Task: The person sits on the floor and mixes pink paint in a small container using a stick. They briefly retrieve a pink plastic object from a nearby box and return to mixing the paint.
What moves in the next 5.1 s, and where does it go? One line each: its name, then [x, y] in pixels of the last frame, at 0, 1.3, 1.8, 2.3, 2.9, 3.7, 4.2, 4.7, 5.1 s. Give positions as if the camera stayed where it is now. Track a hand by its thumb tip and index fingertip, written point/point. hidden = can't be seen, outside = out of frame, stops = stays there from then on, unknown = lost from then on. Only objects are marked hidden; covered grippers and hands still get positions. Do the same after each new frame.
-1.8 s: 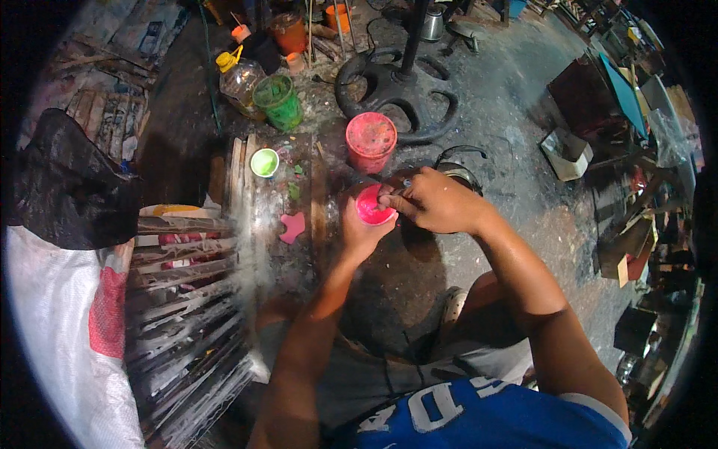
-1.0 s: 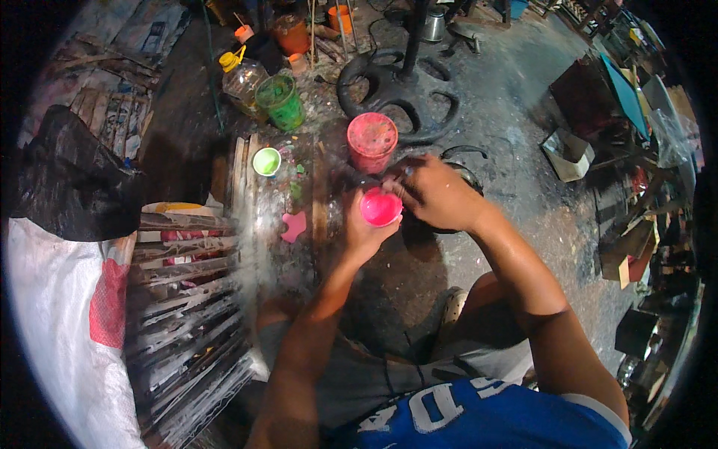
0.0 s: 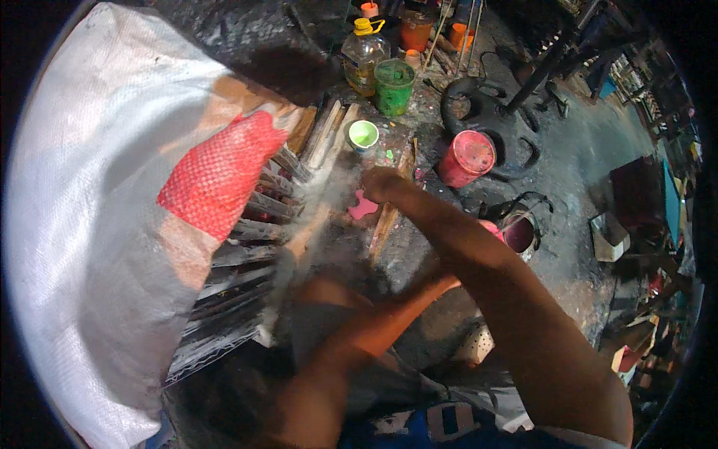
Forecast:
small cup of pink paint: [490, 230] [447, 211] [439, 204] [446, 202] [445, 200] [426, 185] [428, 181] [437, 188] [451, 201]
thin stirring stick: hidden hidden [462, 169] [466, 168] [466, 164] [442, 151] [443, 146] [457, 153] [477, 167]
flat pink plastic piece: [362, 207] [547, 216] [553, 221] [543, 237] [499, 268] [452, 273] [474, 233] [495, 189] [460, 200]
left hand: [497, 261]/[499, 241] [461, 230]/[458, 202] [455, 219]/[448, 194] [462, 216]/[448, 185] [462, 215]/[449, 187] [444, 199]/[427, 168] [447, 196]/[428, 163] [452, 201]/[437, 167] [462, 220]/[454, 181]
right hand: [365, 202]/[368, 185] [551, 195]/[528, 200] [560, 193]/[538, 214] [538, 196]/[536, 215] [498, 212]/[500, 233] [441, 241]/[441, 249] [377, 235]/[374, 228] [504, 190]/[500, 185] [471, 206]/[477, 196]

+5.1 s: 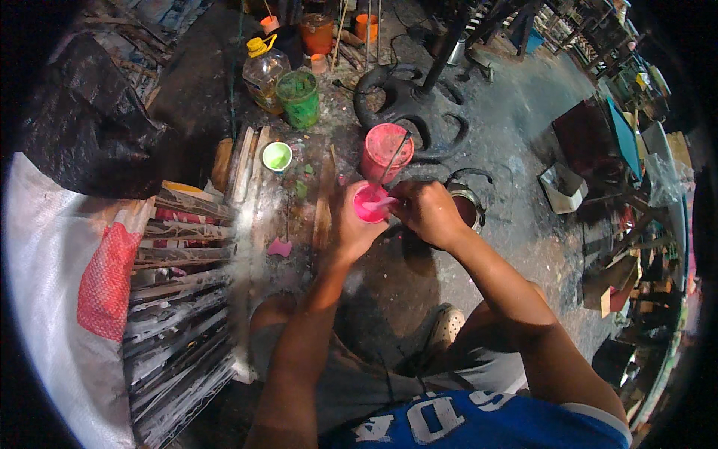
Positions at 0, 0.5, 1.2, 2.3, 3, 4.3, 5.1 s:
small cup of pink paint: [371, 204] [376, 206] [372, 208] [363, 201] [359, 201] [356, 203] [345, 202]
thin stirring stick: [392, 163] [406, 164] [394, 155] [376, 161] [372, 162] [368, 170] [361, 168]
flat pink plastic piece: [378, 203] [385, 202] [388, 185] [391, 162] [417, 128] [539, 90] [551, 179]
left hand: [388, 221]/[370, 184] [394, 220]/[374, 187] [389, 216]/[368, 190] [382, 211]/[362, 183] [379, 210]/[358, 182] [376, 214]/[356, 187] [373, 213]/[351, 189]
right hand: [389, 208]/[394, 195] [392, 206]/[390, 196] [409, 179]/[408, 187] [418, 166]/[413, 166] [440, 150]/[432, 151] [568, 115]/[564, 119] [581, 186]/[591, 180]

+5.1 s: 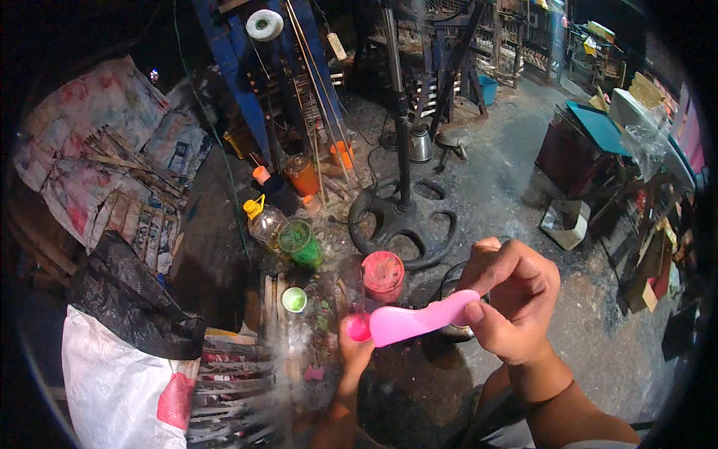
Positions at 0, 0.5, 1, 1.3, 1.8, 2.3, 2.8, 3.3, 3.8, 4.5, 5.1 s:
small cup of pink paint: [358, 328] [360, 329] [363, 328] [359, 324] [358, 325] [359, 327] [359, 329] [359, 330] [339, 328] [308, 340] [377, 336]
thin stirring stick: [363, 296] [363, 298] [362, 293] [362, 290] [358, 293] [361, 296] [360, 297] [362, 295] [332, 295] [301, 303] [388, 324]
flat pink plastic piece: [420, 320] [408, 311] [378, 299] [378, 349] [401, 348] [399, 341] [393, 312] [395, 302] [390, 290] [352, 351] [320, 396]
left hand: [383, 331]/[361, 316] [379, 330]/[356, 316] [381, 327]/[360, 313] [379, 328]/[359, 313] [377, 328]/[352, 312] [378, 332]/[354, 314] [376, 331]/[352, 315] [377, 332]/[351, 316] [358, 327]/[331, 316] [330, 341]/[306, 326] [395, 342]/[368, 321]
right hand: [457, 310]/[476, 295] [442, 312]/[462, 293] [427, 315]/[423, 314] [412, 354]/[412, 359] [436, 359]/[443, 363] [431, 351]/[438, 350] [419, 312]/[407, 297] [410, 293]/[414, 302] [410, 290]/[413, 298] [342, 365]/[348, 368] [380, 326]/[397, 326]

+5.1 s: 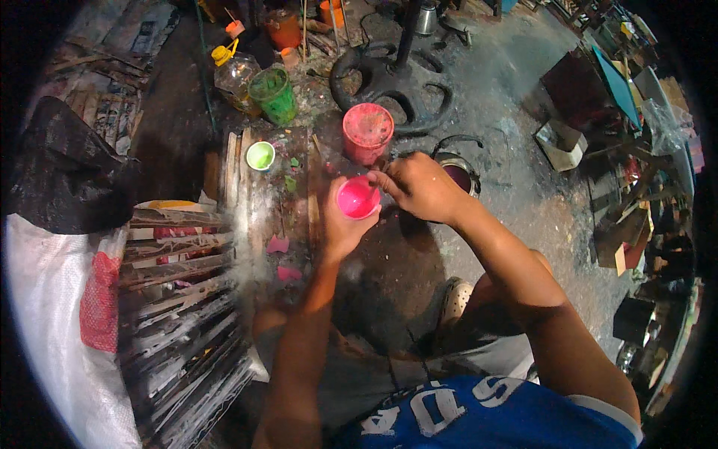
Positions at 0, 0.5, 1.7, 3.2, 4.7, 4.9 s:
left hand: [379, 208]/[349, 178] [377, 205]/[351, 179] [380, 207]/[353, 176] [379, 211]/[354, 182] [367, 203]/[341, 177] [366, 200]/[340, 174]
right hand: [371, 180]/[389, 184] [370, 173]/[390, 180] [374, 188]/[385, 187] [375, 196]/[387, 195] [384, 167]/[385, 179] [383, 164]/[385, 175]

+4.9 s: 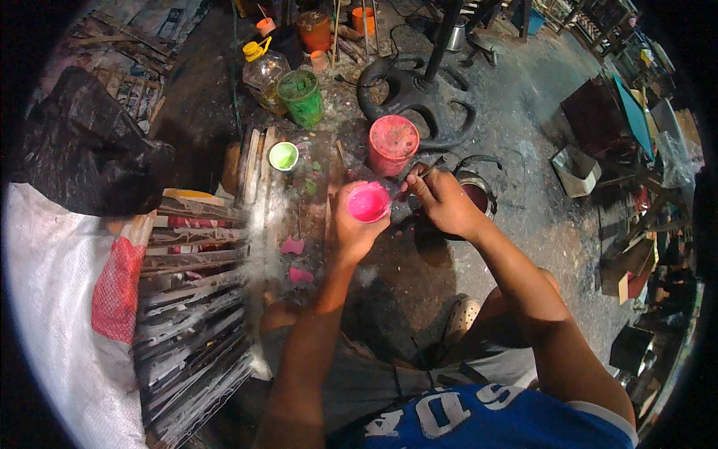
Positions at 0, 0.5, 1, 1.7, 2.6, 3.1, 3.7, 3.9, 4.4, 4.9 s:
small cup of pink paint: [368, 202] [377, 206] [385, 206] [385, 202] [383, 202] [392, 207] [397, 212] [396, 212] [391, 209] [394, 214]
thin stirring stick: [408, 187] [405, 180] [431, 203] [421, 218] [419, 192] [415, 197] [415, 199] [417, 193] [418, 197] [411, 198]
left hand: [388, 211]/[364, 183] [397, 218]/[376, 187] [405, 218]/[384, 185] [403, 216]/[383, 183] [401, 215]/[377, 183] [412, 219]/[388, 190] [413, 224]/[396, 195] [416, 222]/[395, 194] [414, 222]/[389, 192] [415, 226]/[395, 196]
right hand: [409, 178]/[409, 189] [408, 175]/[409, 176] [427, 188]/[414, 176] [417, 196]/[408, 182] [416, 196]/[416, 193] [410, 209]/[415, 210] [413, 204]/[423, 208] [415, 192]/[424, 201] [410, 203]/[418, 208] [404, 212]/[417, 217]

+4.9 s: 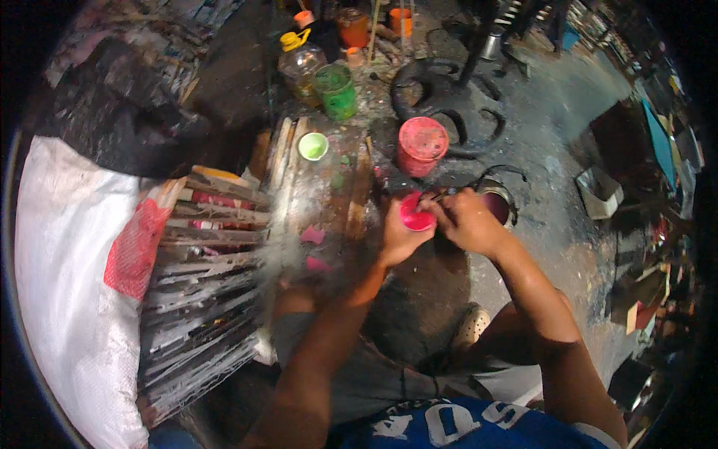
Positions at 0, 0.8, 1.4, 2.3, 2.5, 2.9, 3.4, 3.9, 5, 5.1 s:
right hand: [427, 211]/[439, 218] [435, 210]/[438, 208] [436, 209]/[435, 206] [434, 217]/[434, 219] [432, 214]/[437, 218] [430, 214]/[438, 217] [434, 213]/[430, 209] [436, 206]/[441, 205] [435, 208]/[434, 203] [432, 208]/[430, 206]

